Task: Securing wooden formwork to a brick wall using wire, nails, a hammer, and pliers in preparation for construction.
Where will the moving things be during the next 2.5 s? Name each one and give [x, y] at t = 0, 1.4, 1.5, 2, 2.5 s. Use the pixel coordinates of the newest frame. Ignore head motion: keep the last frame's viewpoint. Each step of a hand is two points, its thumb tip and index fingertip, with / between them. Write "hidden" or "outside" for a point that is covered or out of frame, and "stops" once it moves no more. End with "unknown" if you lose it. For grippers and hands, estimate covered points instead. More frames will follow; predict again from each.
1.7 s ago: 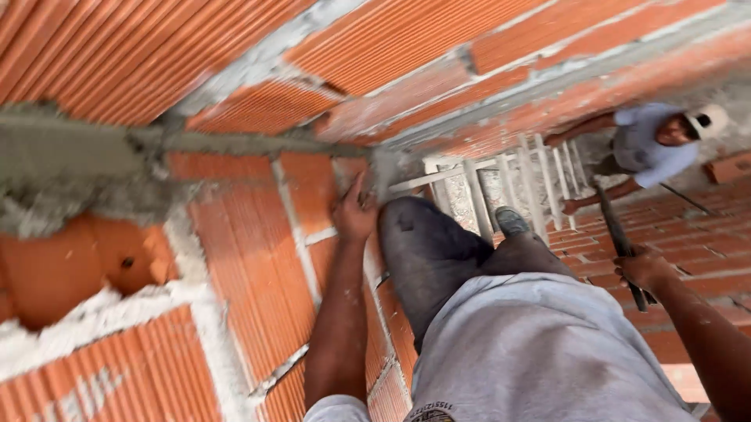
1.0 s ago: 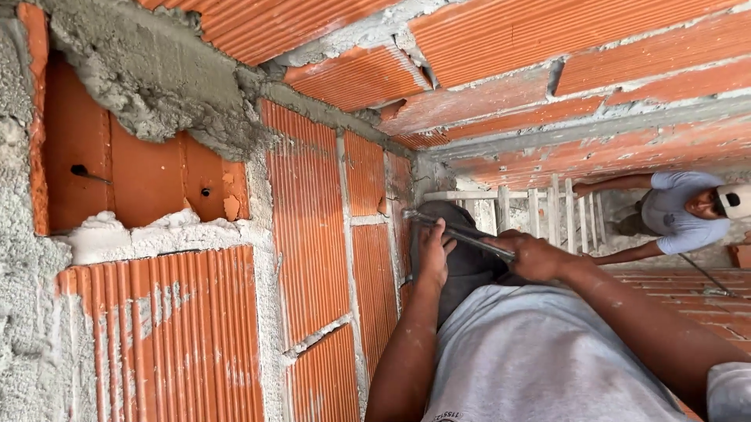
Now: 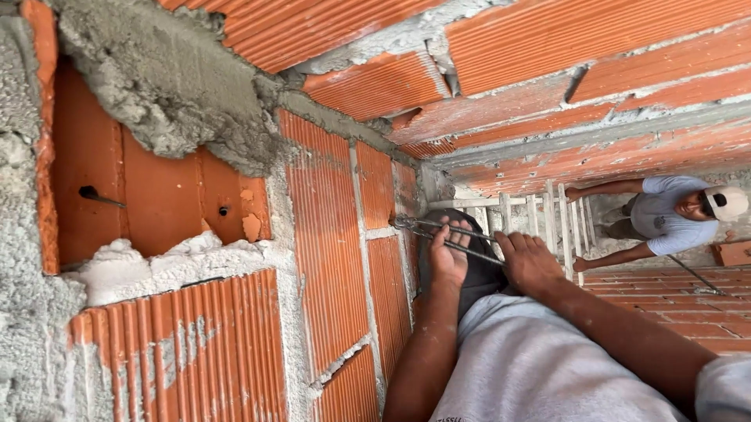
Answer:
long steel pincer pliers: [452, 237] [542, 209] [547, 216] [572, 218] [582, 226]
left hand: [447, 224]/[447, 219] [483, 184]/[478, 178] [484, 184]/[485, 181] [479, 216]/[481, 215] [483, 218]/[486, 218]
right hand: [505, 268]/[496, 233] [565, 273]/[574, 280] [558, 267]/[554, 258] [562, 255]/[565, 229] [572, 264]/[569, 243]

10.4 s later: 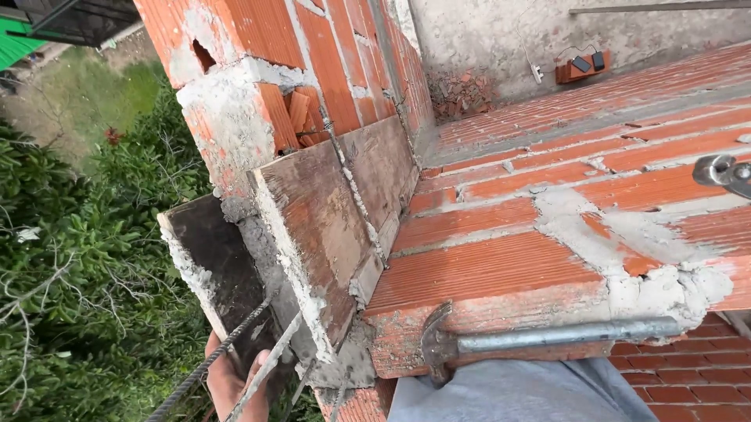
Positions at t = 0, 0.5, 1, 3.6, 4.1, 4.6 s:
long steel pincer pliers: hidden [735, 140] [443, 143] [471, 119] [463, 150] [410, 137]
dark wooden formwork board: [223, 287] [241, 276] [242, 276] hidden [239, 287] [253, 266]
left hand: [267, 345]/[224, 318] [254, 363]/[227, 326] [260, 373]/[235, 327] unknown

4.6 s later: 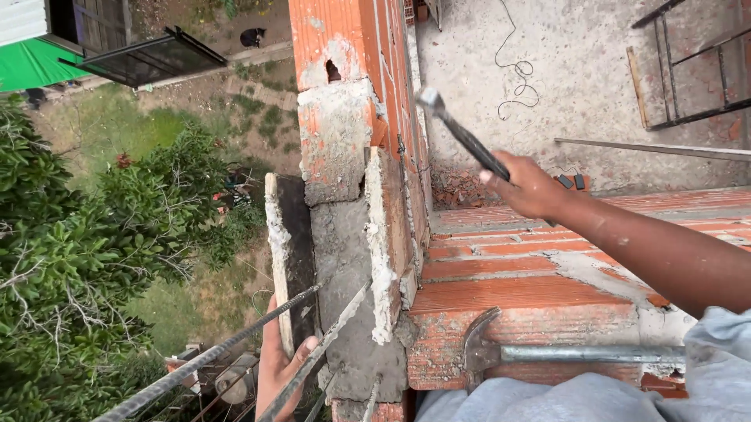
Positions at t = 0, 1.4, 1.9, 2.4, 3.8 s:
long steel pincer pliers: [479, 150] [280, 187] [210, 217] [148, 243] [245, 183]
dark wooden formwork board: [293, 258] [293, 282] [293, 282] [293, 282] [298, 273]
twisted tie wire: [407, 199] hidden hidden hidden [403, 120]
left hand: [314, 335]/[274, 293] [176, 388]/[263, 273] unknown
right hand: [480, 176]/[477, 173] [362, 179]/[334, 142] [327, 156]/[308, 118] [388, 132]/[386, 130] [410, 116]/[405, 102]

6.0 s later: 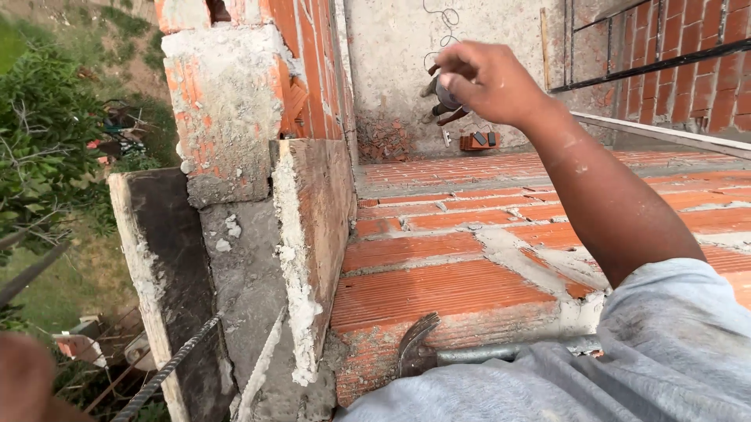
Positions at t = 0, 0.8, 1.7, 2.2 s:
long steel pincer pliers: [26, 264] [328, 63] [596, 200] [588, 186]
dark wooden formwork board: [170, 287] [170, 287] [197, 325] [191, 370]
left hand: [0, 345]/outside [18, 366]/outside [190, 408]/[179, 367] outside
right hand: [443, 79]/[436, 68] [405, 145]/[379, 120] [632, 256]/[654, 243] [626, 239]/[646, 229]

